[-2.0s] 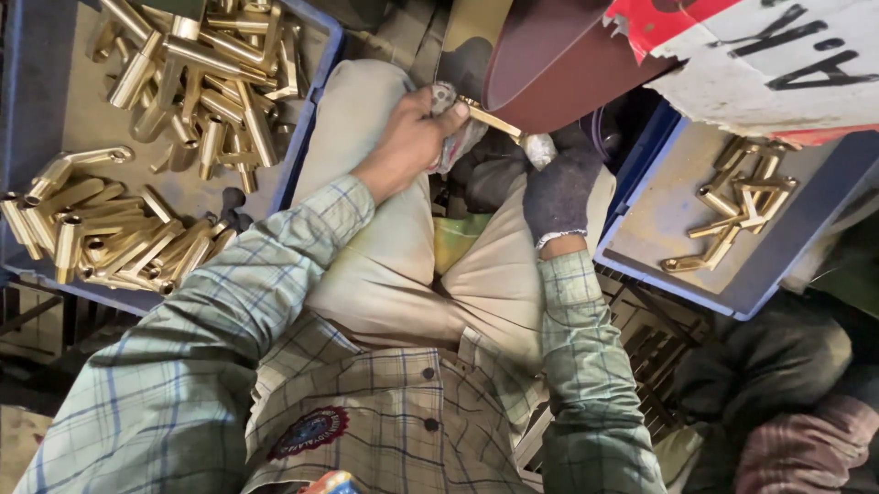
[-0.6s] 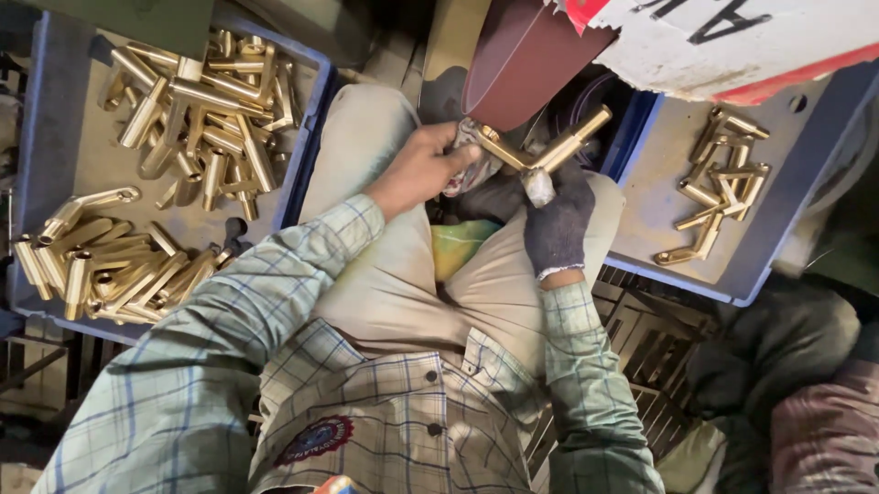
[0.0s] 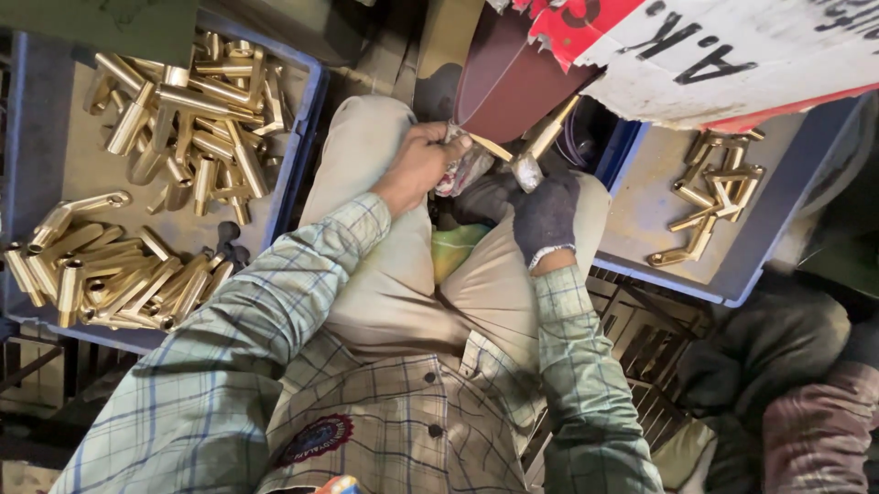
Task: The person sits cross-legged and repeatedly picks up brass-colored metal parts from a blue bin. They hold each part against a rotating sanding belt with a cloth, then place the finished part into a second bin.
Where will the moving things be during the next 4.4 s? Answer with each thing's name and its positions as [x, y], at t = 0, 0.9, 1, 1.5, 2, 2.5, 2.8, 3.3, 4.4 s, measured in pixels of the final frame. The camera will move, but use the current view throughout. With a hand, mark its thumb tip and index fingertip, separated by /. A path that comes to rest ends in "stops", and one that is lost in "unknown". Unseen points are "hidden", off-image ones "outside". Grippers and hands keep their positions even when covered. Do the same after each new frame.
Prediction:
brass lever handle: [522, 154] [528, 160] [527, 154] [512, 155] [512, 155] [507, 158] [458, 133] [525, 202] [511, 167]
crumpled cloth rag: [464, 163] [469, 166] [465, 165] [466, 164] [462, 163] [455, 163] [444, 160] [452, 183] [446, 169]
left hand: [472, 138]/[481, 139] [473, 150]/[480, 149] [470, 141]/[478, 145] [472, 142]/[480, 145] [462, 146]/[471, 147] [454, 146]/[463, 147] [446, 134]/[451, 141] [447, 190]/[466, 166] [449, 162]/[461, 146]
right hand: [514, 194]/[527, 173] [530, 163]/[538, 151] [511, 173]/[520, 161] [523, 184]/[522, 166] [524, 166]/[528, 145] [514, 172]/[522, 159] [504, 178]/[499, 174] [535, 216]/[556, 183] [530, 172]/[538, 146]

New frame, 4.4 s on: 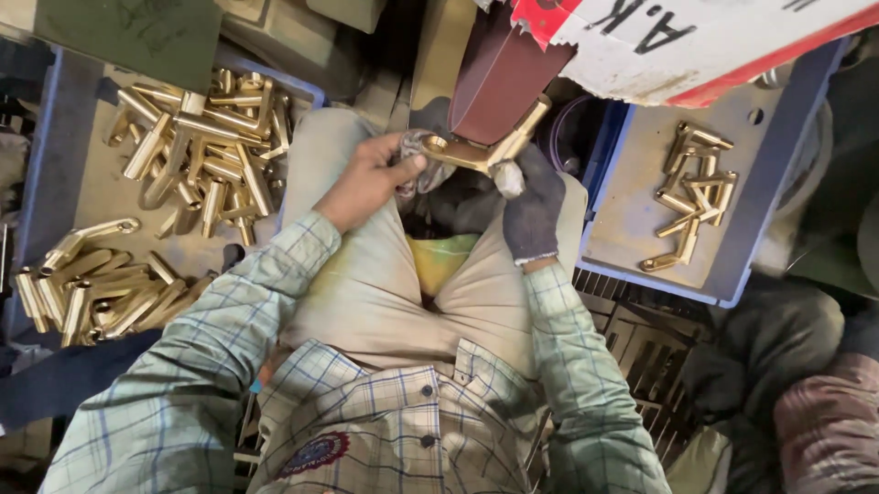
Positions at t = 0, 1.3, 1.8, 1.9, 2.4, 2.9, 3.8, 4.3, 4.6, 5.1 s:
brass lever handle: [483, 158] [502, 272] [467, 241] [463, 227] [453, 204] [462, 173] [458, 138] [455, 196] [447, 285] [458, 249]
crumpled cloth rag: [423, 165] [442, 219] [451, 193] [450, 185] [442, 176] [440, 164] [440, 168] [428, 181] [432, 227] [439, 205]
left hand: [425, 157]/[436, 142] [440, 233]/[464, 188] [465, 193]/[484, 186] [462, 182]/[479, 182] [454, 161]/[465, 177] [452, 142]/[463, 150] [439, 134]/[452, 129] [441, 145]/[442, 159] [444, 213]/[462, 205] [455, 187]/[470, 190]
right hand: [501, 160]/[507, 136] [501, 258]/[542, 222] [453, 255]/[468, 236] [447, 244]/[458, 228] [436, 230]/[444, 214] [490, 181]/[475, 171] [443, 162]/[456, 146] [439, 220]/[458, 186] [500, 282]/[478, 253] [505, 253]/[483, 229]

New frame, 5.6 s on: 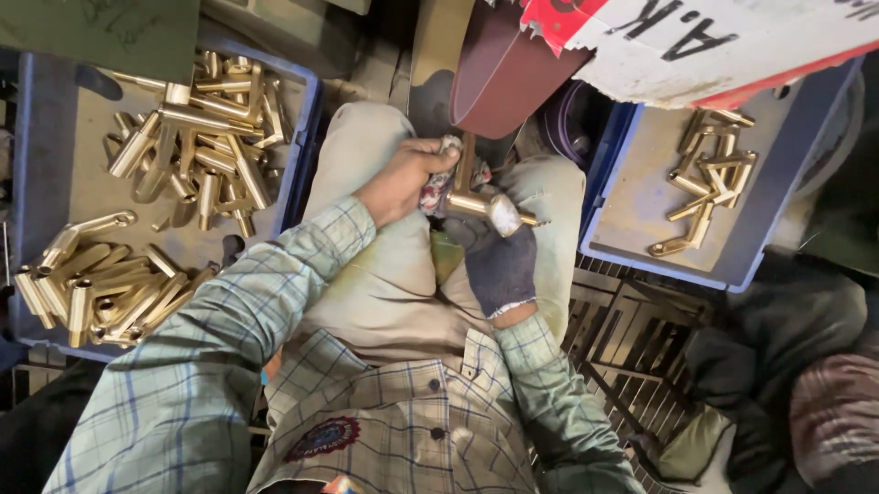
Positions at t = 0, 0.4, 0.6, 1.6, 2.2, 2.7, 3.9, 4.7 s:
brass lever handle: [464, 196] [470, 154] [470, 151] [435, 227] [203, 222] [180, 247] stops
brass lever handle: [692, 240] [692, 240] [692, 240] [692, 240] [692, 240] [692, 240] [656, 245] [492, 248]
crumpled cloth rag: [441, 178] [442, 164] [443, 165] [395, 220] [240, 187] [350, 164] [381, 166] [415, 242]
left hand: [454, 153]/[470, 161] [447, 123]/[461, 127] [446, 123]/[459, 126] [401, 237]/[418, 193] [218, 172]/[234, 158] [330, 137]/[343, 133] [365, 136]/[378, 132] [426, 232]/[440, 225]
right hand: [506, 206]/[479, 192] [508, 144]/[485, 136] [505, 136]/[481, 131] [425, 274]/[426, 245] [425, 238]/[405, 216] [559, 209]/[545, 187] [664, 231]/[670, 233] [497, 256]/[522, 227]

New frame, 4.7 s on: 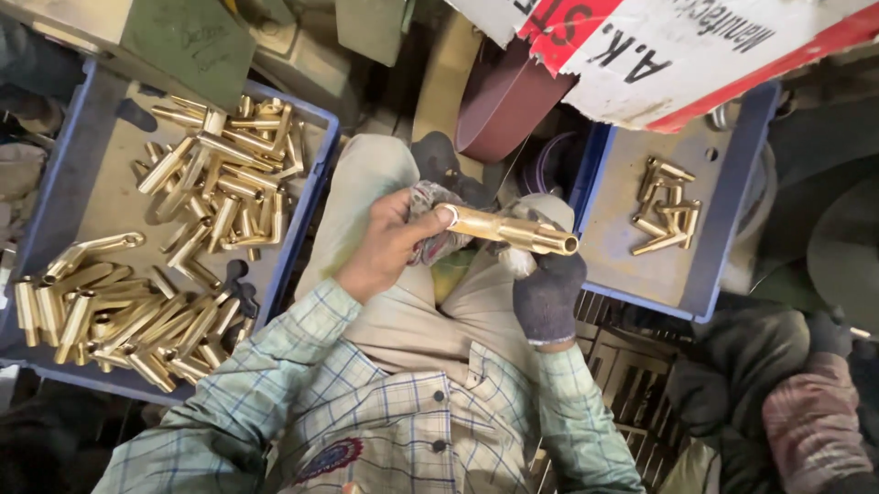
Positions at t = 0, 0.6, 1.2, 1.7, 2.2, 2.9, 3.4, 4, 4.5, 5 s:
brass lever handle: [503, 229] [510, 167] [484, 148] [463, 151] [512, 170] [525, 181] [506, 170] [508, 169] [516, 167] [519, 167]
crumpled cloth rag: [434, 224] [444, 179] [445, 161] [432, 165] [444, 158] [472, 183] [463, 181] stops
left hand: [446, 213]/[456, 210] [451, 177]/[455, 156] [442, 140]/[450, 150] [429, 137]/[435, 151] [451, 166]/[461, 139] [472, 174]/[476, 171] [462, 155]/[467, 160] [462, 160]/[469, 166] [468, 161]/[475, 162] [461, 165]/[469, 162]
right hand: [506, 238]/[527, 212] [509, 179]/[514, 163] [502, 174]/[503, 156] [490, 169]/[487, 157] [515, 179]/[528, 158] [520, 196]/[526, 186] [496, 211]/[501, 204] [502, 201]/[504, 191] [512, 192]/[510, 179] [514, 192]/[518, 179]

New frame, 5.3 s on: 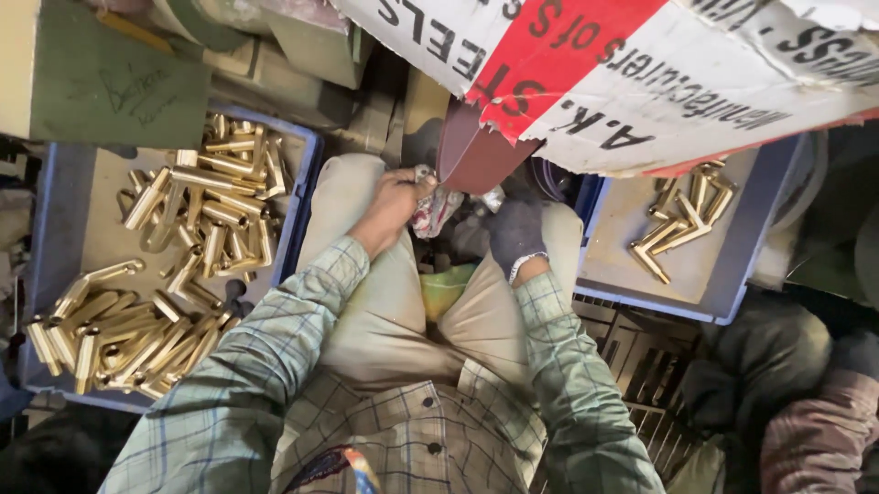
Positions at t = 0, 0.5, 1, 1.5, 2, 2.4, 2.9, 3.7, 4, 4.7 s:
brass lever handle: [430, 178] [440, 177] [506, 212] [499, 228] [467, 183] [458, 173] [457, 177] [465, 181] [494, 217] [468, 321]
crumpled cloth rag: [434, 206] [436, 203] [440, 212] [432, 223] [423, 197] [424, 192] [423, 196] [430, 200] [426, 207] [433, 277]
left hand: [436, 175]/[442, 179] [436, 178]/[442, 181] [436, 213]/[449, 199] [429, 226]/[442, 198] [423, 177]/[433, 180] [424, 160]/[428, 169] [423, 166]/[430, 170] [432, 168]/[435, 175] [425, 191]/[442, 188] [445, 265]/[452, 267]
right hand: [482, 215]/[487, 205] [493, 217]/[492, 205] [507, 226]/[513, 207] [499, 242]/[512, 215] [494, 196]/[502, 173] [487, 200]/[482, 179] [487, 207]/[488, 191] [489, 196]/[489, 175] [496, 228]/[506, 202] [468, 337]/[498, 301]

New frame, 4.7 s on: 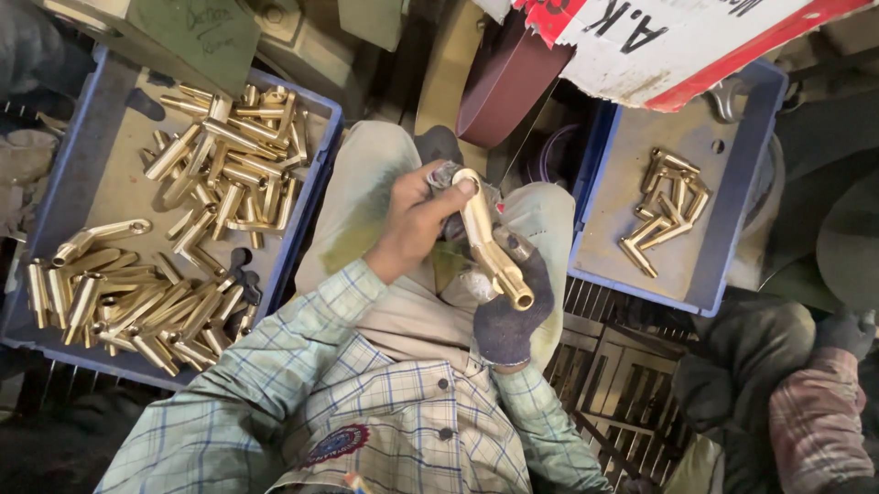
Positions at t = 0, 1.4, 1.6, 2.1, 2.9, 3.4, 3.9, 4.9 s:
brass lever handle: [485, 244] [473, 141] [468, 142] [477, 147] [521, 173] [536, 229] [476, 197] [470, 185]
crumpled cloth rag: [456, 199] [439, 154] [436, 155] [441, 155] [458, 160] [472, 200] [474, 168] [455, 172]
left hand: [469, 184]/[473, 192] [439, 130]/[445, 140] [434, 125]/[439, 140] [442, 130]/[447, 137] [448, 153]/[463, 128] [466, 227]/[482, 176] [478, 175]/[486, 164] [466, 150]/[474, 159]
right hand: [484, 259]/[511, 232] [498, 149]/[495, 137] [489, 154]/[495, 137] [500, 151]/[501, 145] [524, 175]/[537, 151] [531, 247]/[555, 208] [484, 212]/[480, 197] [499, 189]/[489, 179]

